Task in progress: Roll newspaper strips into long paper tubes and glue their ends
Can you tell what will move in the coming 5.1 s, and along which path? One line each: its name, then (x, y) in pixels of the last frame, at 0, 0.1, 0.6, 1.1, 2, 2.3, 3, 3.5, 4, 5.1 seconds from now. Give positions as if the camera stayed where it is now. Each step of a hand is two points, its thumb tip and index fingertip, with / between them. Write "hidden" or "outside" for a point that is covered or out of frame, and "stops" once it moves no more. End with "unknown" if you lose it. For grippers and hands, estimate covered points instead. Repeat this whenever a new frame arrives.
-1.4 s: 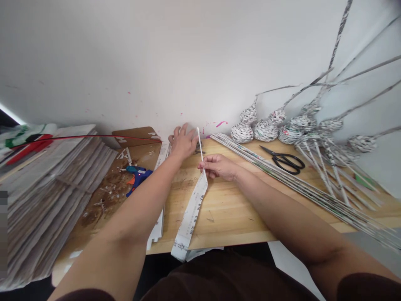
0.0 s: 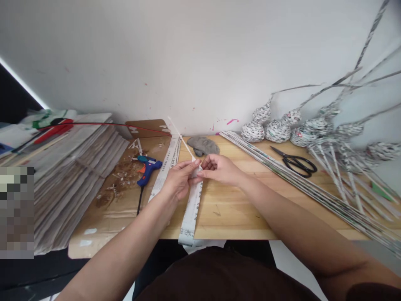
newspaper strip partly rolled into a tube: (198, 174) (197, 173) (198, 172) (194, 170) (194, 172) (201, 176) (208, 180) (204, 181) (204, 181) (196, 173)
grey cloth rag: (203, 145) (203, 145) (203, 145) (203, 145) (201, 133) (202, 137) stops
left hand: (201, 162)/(199, 162) (200, 161)/(198, 162) (196, 157)/(194, 160) (193, 156)/(192, 160) (200, 164)/(198, 166) (209, 173)/(206, 174) (215, 177)/(212, 176) (212, 176)/(211, 179) (211, 176)/(212, 178) (197, 165)/(200, 163)
right hand: (198, 174)/(203, 168) (197, 169)/(203, 170) (201, 165)/(203, 167) (200, 167)/(203, 167) (198, 141)/(200, 138) (197, 151)/(194, 155) (202, 152)/(208, 156) (198, 160)/(198, 164) (195, 159)/(204, 163) (216, 169)/(217, 165)

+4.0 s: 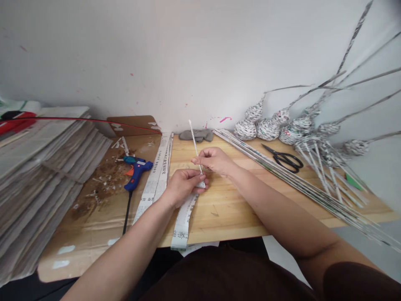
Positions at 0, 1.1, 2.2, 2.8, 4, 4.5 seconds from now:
newspaper strip partly rolled into a tube: (201, 181) (192, 174) (187, 170) (186, 171) (193, 173) (200, 180)
left hand: (209, 176)/(209, 178) (193, 165)/(196, 163) (186, 158)/(187, 155) (182, 158)/(184, 156) (196, 167)/(196, 160) (206, 176)/(198, 155)
right hand: (192, 159)/(200, 163) (212, 168)/(212, 164) (186, 170)/(193, 163) (187, 173)/(193, 162) (194, 158)/(193, 162) (192, 161)/(190, 168)

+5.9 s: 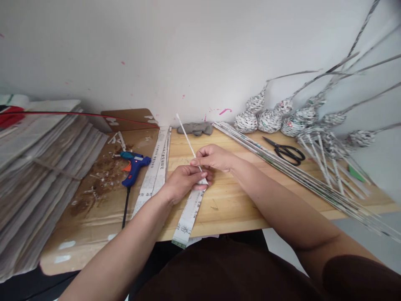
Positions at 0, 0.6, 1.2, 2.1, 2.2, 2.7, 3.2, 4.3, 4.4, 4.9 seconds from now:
newspaper strip partly rolled into a tube: (203, 179) (205, 178) (206, 178) (204, 179) (203, 178) (199, 174) (197, 170) (201, 176) stops
left hand: (210, 174)/(212, 175) (210, 180)/(214, 170) (210, 181)/(212, 171) (209, 180)/(211, 176) (209, 180)/(210, 176) (205, 170)/(206, 167) (203, 167)/(203, 162) (209, 174)/(209, 173) (209, 174)/(209, 174) (210, 175)/(210, 178)
right hand: (190, 165)/(201, 163) (194, 160)/(199, 164) (194, 159)/(200, 160) (196, 161)/(199, 162) (195, 161)/(200, 161) (201, 132)/(198, 142) (190, 126)/(195, 130) (192, 156)/(196, 162) (194, 157)/(192, 163) (194, 156)/(197, 160)

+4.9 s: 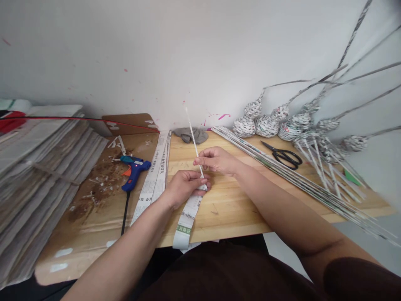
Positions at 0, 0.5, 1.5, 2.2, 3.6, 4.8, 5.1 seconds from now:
right hand: (194, 161)/(197, 165) (195, 166)/(198, 169) (197, 164)/(197, 167) (198, 161)/(204, 163) (198, 161)/(198, 166) (197, 159)/(206, 160) (199, 165)/(198, 168)

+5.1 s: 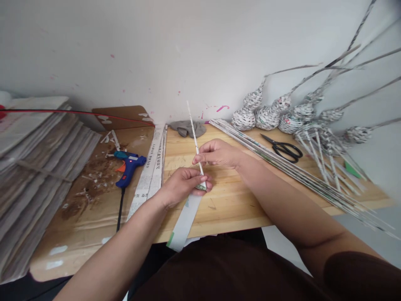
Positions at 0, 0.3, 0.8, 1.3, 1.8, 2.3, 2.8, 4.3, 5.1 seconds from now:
left hand: (209, 177)/(213, 182) (207, 175)/(212, 178) (209, 175)/(212, 178) (212, 178)/(216, 185) (212, 175)/(214, 184) (211, 178)/(212, 185) (211, 179)/(211, 184) (207, 186)/(204, 187) (209, 185)/(207, 187)
right hand: (195, 159)/(195, 162) (191, 159)/(200, 159) (193, 160)/(195, 162) (201, 143)/(198, 151) (200, 139)/(205, 147) (194, 145)/(200, 151) (192, 154)/(195, 162) (188, 160)/(192, 169) (192, 159)/(189, 167)

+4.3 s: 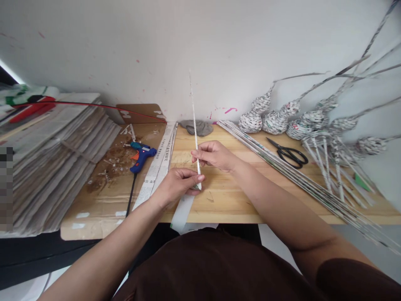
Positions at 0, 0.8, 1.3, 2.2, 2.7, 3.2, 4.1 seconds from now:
newspaper strip partly rolled into a tube: (199, 176) (201, 174) (202, 174) (199, 161) (190, 149) (191, 154) (198, 161)
grey cloth rag: (197, 127) (197, 127) (197, 127) (197, 127) (192, 125) (186, 127) (188, 125)
left hand: (206, 177)/(205, 180) (208, 177)/(207, 179) (208, 177)/(209, 182) (205, 162)/(209, 166) (194, 149)/(199, 152) (196, 150)/(199, 154) (204, 165)/(207, 165)
right hand: (192, 153)/(194, 161) (195, 152)/(193, 160) (196, 152)/(194, 158) (204, 135)/(198, 145) (193, 130)/(202, 122) (189, 123)/(189, 127) (191, 145)/(192, 150)

